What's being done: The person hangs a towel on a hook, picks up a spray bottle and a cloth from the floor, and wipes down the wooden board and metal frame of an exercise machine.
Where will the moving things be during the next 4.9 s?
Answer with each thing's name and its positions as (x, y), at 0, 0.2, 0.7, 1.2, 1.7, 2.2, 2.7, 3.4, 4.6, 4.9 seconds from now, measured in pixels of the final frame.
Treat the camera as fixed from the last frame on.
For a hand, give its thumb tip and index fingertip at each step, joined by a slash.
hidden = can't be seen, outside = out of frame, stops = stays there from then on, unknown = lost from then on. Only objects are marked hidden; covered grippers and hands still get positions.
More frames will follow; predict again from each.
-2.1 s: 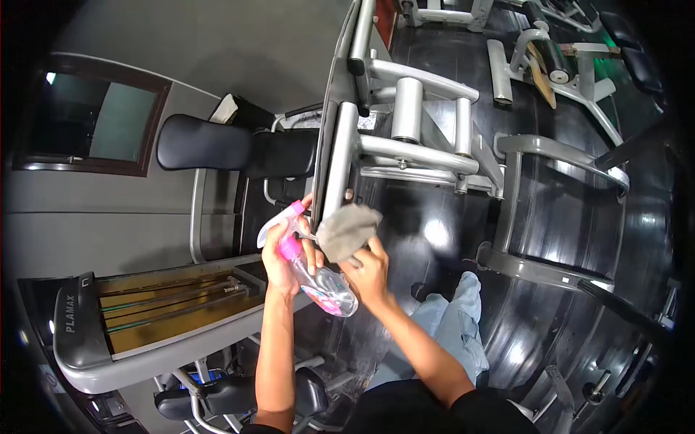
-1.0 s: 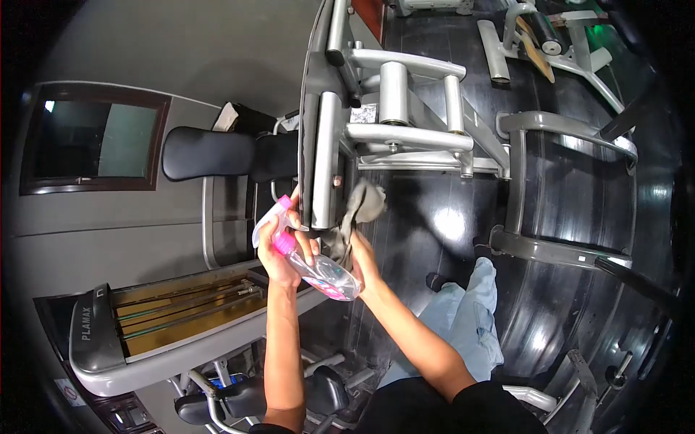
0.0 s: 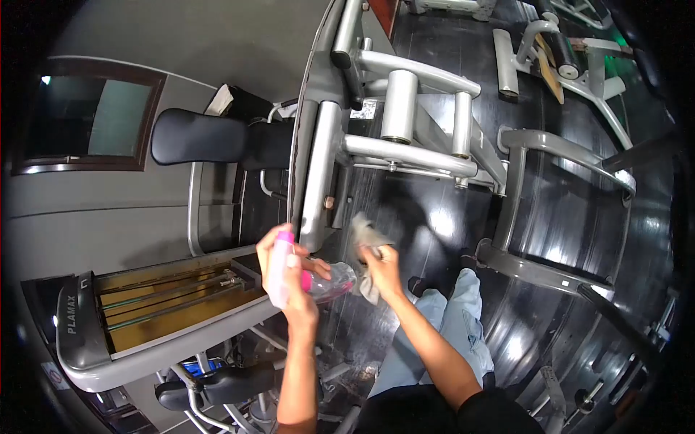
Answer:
clear spray bottle with pink nozzle: (309, 280) (348, 271) (364, 226) (366, 224) (348, 267) (341, 273) (324, 282) (318, 288) (347, 266) (342, 271)
grey cleaning cloth: (369, 250) (414, 226) (430, 218) (404, 195) (368, 172) (346, 193) (343, 223) (349, 199) (400, 239) (359, 200)
left hand: (288, 252)/(289, 230) (353, 248)/(359, 250) (365, 204)/(367, 216) (365, 204)/(369, 216) (352, 251)/(354, 254) (344, 258)/(349, 261) (328, 270)/(326, 268) (318, 277)/(319, 272) (345, 240)/(346, 252) (340, 249)/(340, 259)
right hand: (360, 249)/(359, 244) (399, 240)/(397, 240) (424, 230)/(423, 228) (397, 212)/(397, 207) (351, 174)/(352, 173) (331, 215)/(336, 211) (318, 245)/(327, 245) (340, 204)/(341, 208) (392, 249)/(394, 237) (350, 213)/(352, 207)

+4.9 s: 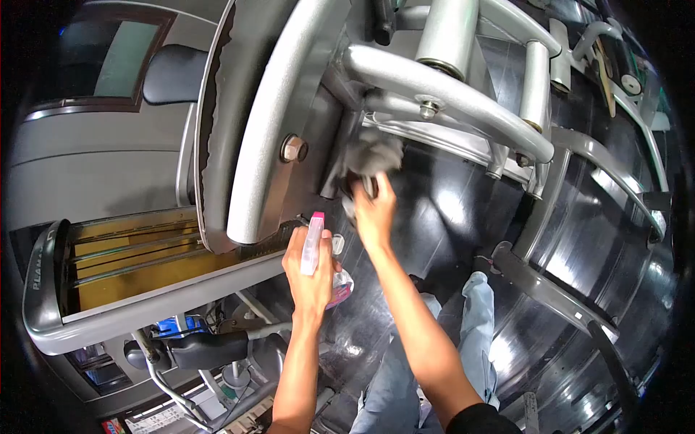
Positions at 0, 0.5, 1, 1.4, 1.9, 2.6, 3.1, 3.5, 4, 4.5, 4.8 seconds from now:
clear spray bottle with pink nozzle: (324, 263) (318, 271) (321, 275) (316, 280) (321, 280) (310, 277) (309, 316) (325, 406) hidden hidden hidden
grey cleaning cloth: (367, 163) (348, 192) (364, 129) (365, 143) (353, 204) (360, 185) (398, 204) (554, 324) hidden hidden hidden
left hand: (325, 230)/(325, 244) (320, 243)/(323, 250) (325, 247)/(326, 256) (322, 255)/(325, 265) (322, 257)/(326, 261) (311, 249)/(319, 259) (316, 292)/(321, 300) (344, 398)/(357, 390) unknown
right hand: (351, 180)/(357, 171) (337, 208)/(338, 197) (355, 129)/(371, 119) (374, 124)/(378, 114) (358, 179)/(358, 165) (354, 189)/(359, 183) (395, 221)/(408, 212) (571, 325)/(580, 285) unknown

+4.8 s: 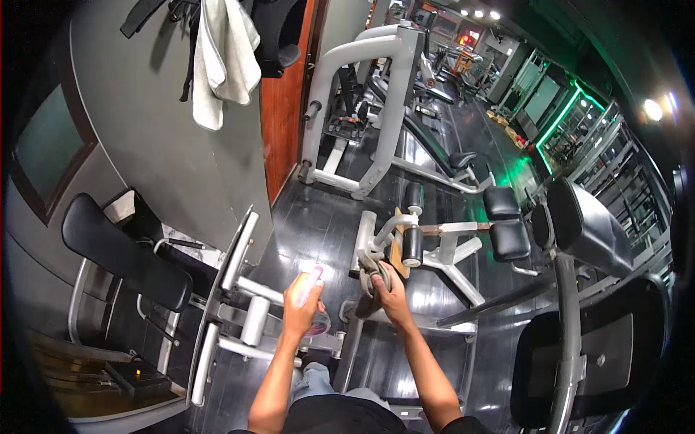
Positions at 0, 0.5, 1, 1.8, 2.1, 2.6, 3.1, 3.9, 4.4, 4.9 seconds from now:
clear spray bottle with pink nozzle: (312, 302) (264, 271) (261, 246) (295, 252) (300, 260) (286, 269) (294, 261) (280, 257) (277, 261) (292, 267)
grey cleaning cloth: (370, 280) (314, 242) (266, 203) (254, 223) (262, 222) (245, 219) (248, 227) (285, 230) (272, 228) (259, 250)
left hand: (320, 283)/(321, 286) (269, 251)/(271, 254) (262, 231)/(261, 235) (278, 245)/(280, 248) (280, 250)/(275, 254) (265, 260)/(265, 262) (274, 256)/(283, 258) (264, 252)/(268, 251) (263, 257)/(265, 256) (276, 267)/(278, 264)
right hand: (374, 275)/(374, 264) (314, 235)/(314, 225) (270, 199)/(263, 191) (256, 221)/(244, 217) (258, 221)/(246, 216) (242, 216)/(228, 215) (245, 223)/(232, 226) (284, 226)/(273, 225) (280, 220)/(269, 223) (254, 241)/(251, 246)

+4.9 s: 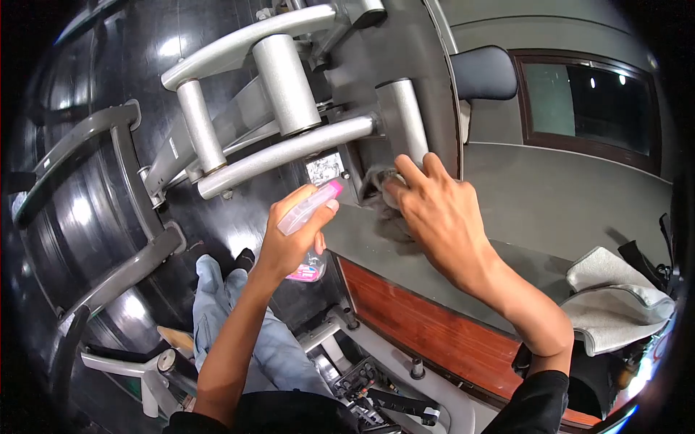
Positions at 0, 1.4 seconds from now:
clear spray bottle with pink nozzle: (307, 230) (326, 259)
left hand: (334, 205)/(333, 212) (350, 239)/(347, 244)
right hand: (410, 207)/(408, 197) (427, 239)/(416, 214)

